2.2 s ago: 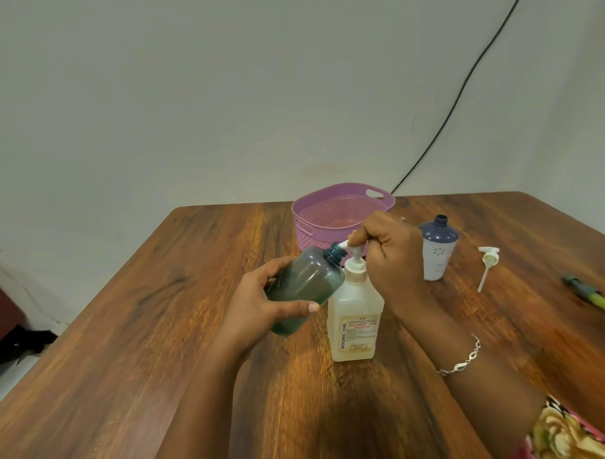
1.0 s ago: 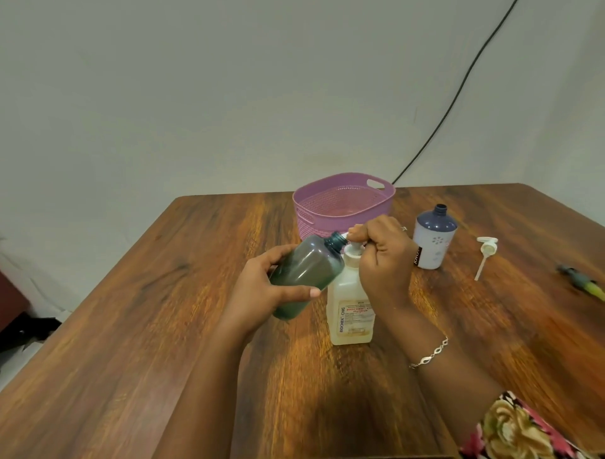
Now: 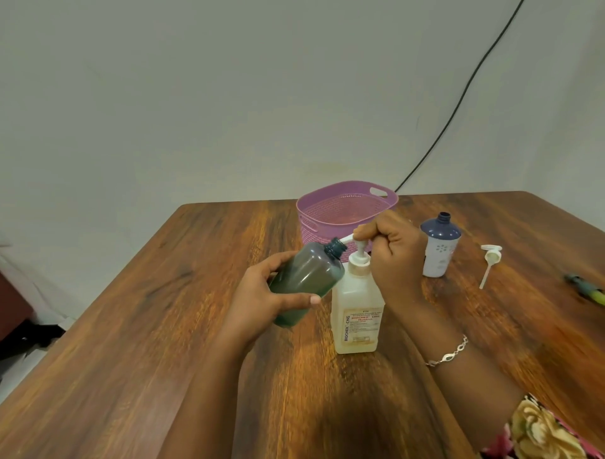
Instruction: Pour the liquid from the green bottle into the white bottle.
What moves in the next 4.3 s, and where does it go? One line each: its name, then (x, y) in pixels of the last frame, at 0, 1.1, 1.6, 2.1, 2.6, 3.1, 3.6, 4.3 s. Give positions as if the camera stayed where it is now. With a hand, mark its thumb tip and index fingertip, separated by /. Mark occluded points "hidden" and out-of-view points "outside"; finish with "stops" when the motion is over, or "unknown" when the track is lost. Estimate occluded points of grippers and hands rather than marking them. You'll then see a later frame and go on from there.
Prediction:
right hand: (378, 230)/(356, 236) (375, 241)/(357, 247) (375, 247)/(356, 251) (376, 245)/(355, 250) (375, 245)/(356, 250) (375, 235)/(357, 243) (376, 230)/(355, 237) (375, 245)/(356, 249)

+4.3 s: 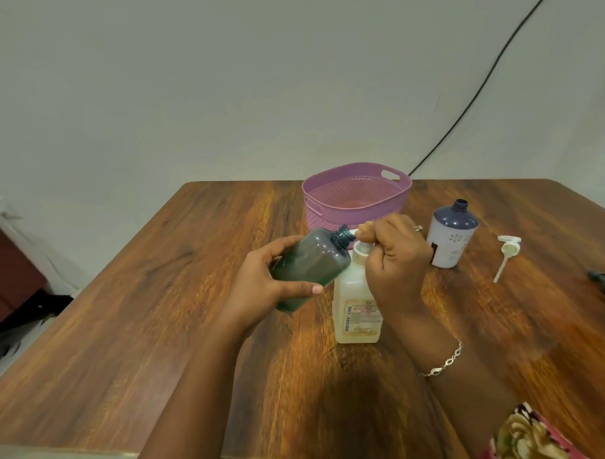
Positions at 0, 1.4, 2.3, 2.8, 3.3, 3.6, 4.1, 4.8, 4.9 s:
green translucent bottle: (309, 265) (308, 263) (306, 259) (308, 261) (307, 263) (305, 259) (301, 255) (301, 265) (301, 263)
left hand: (325, 295)/(313, 239) (320, 293)/(313, 238) (315, 290)/(312, 235) (316, 291)/(312, 237) (317, 293)/(311, 239) (314, 288)/(308, 234) (310, 286)/(305, 230) (310, 296)/(306, 239) (309, 294)/(304, 237)

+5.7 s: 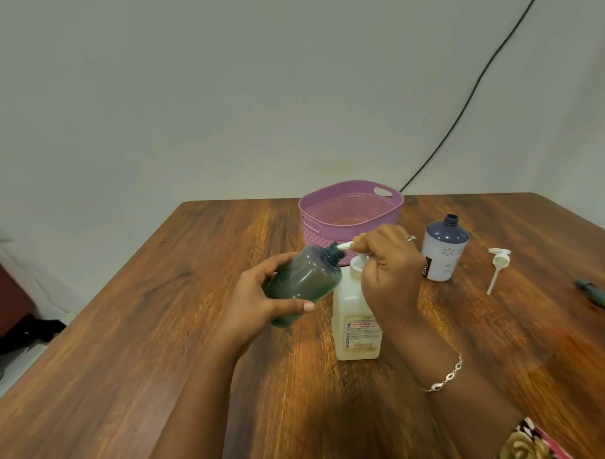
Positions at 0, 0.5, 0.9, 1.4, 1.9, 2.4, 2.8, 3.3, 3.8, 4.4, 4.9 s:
green translucent bottle: (302, 282) (306, 275) (309, 273) (314, 276) (311, 282) (312, 288) (311, 290) (313, 286) (313, 291) stops
left hand: (313, 312)/(305, 256) (318, 305)/(310, 250) (322, 302)/(311, 247) (329, 305)/(316, 248) (339, 318)/(315, 253) (330, 319)/(314, 256) (328, 323)/(309, 258) (333, 318)/(308, 255) (343, 326)/(310, 258) (341, 317)/(317, 256) (340, 322)/(315, 258)
right hand: (374, 241)/(354, 247) (376, 239)/(354, 237) (365, 240)/(355, 238) (380, 243)/(359, 238) (383, 243)/(357, 240) (381, 243)/(358, 242) (381, 239)/(358, 240) (376, 239)/(357, 245) (374, 249)/(358, 252) (383, 242)/(365, 246) (382, 247)/(366, 253)

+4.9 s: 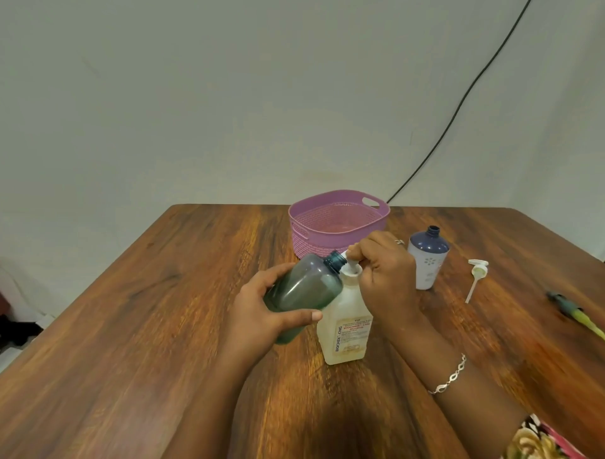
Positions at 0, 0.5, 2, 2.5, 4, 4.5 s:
left hand: (323, 323)/(302, 262) (329, 320)/(300, 263) (335, 316)/(302, 257) (328, 317)/(303, 259) (327, 313)/(308, 257) (327, 311)/(308, 256)
right hand: (366, 253)/(350, 259) (366, 248)/(346, 251) (366, 240)/(347, 244) (367, 246)/(349, 249) (351, 245)/(349, 243) (351, 246)/(349, 244)

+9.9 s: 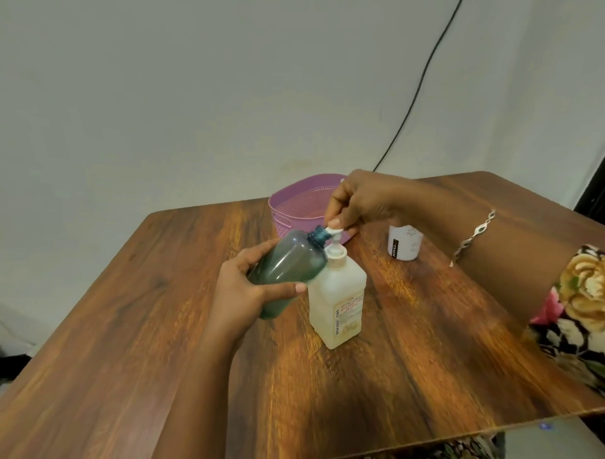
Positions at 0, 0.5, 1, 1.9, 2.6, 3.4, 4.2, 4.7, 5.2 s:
green translucent bottle: (287, 269) (284, 268) (284, 269) (286, 268) (287, 281) (287, 272) (290, 279) stops
left hand: (310, 299)/(288, 241) (304, 295)/(285, 239) (304, 295)/(288, 242) (305, 294)/(288, 240) (306, 306)/(291, 252) (303, 300)/(290, 245) (300, 304)/(293, 254) stops
right hand: (331, 227)/(329, 228) (331, 228)/(326, 228) (331, 230)/(327, 228) (331, 228)/(328, 227) (330, 241)/(331, 240) (331, 229)/(330, 230) (330, 234)/(329, 235) stops

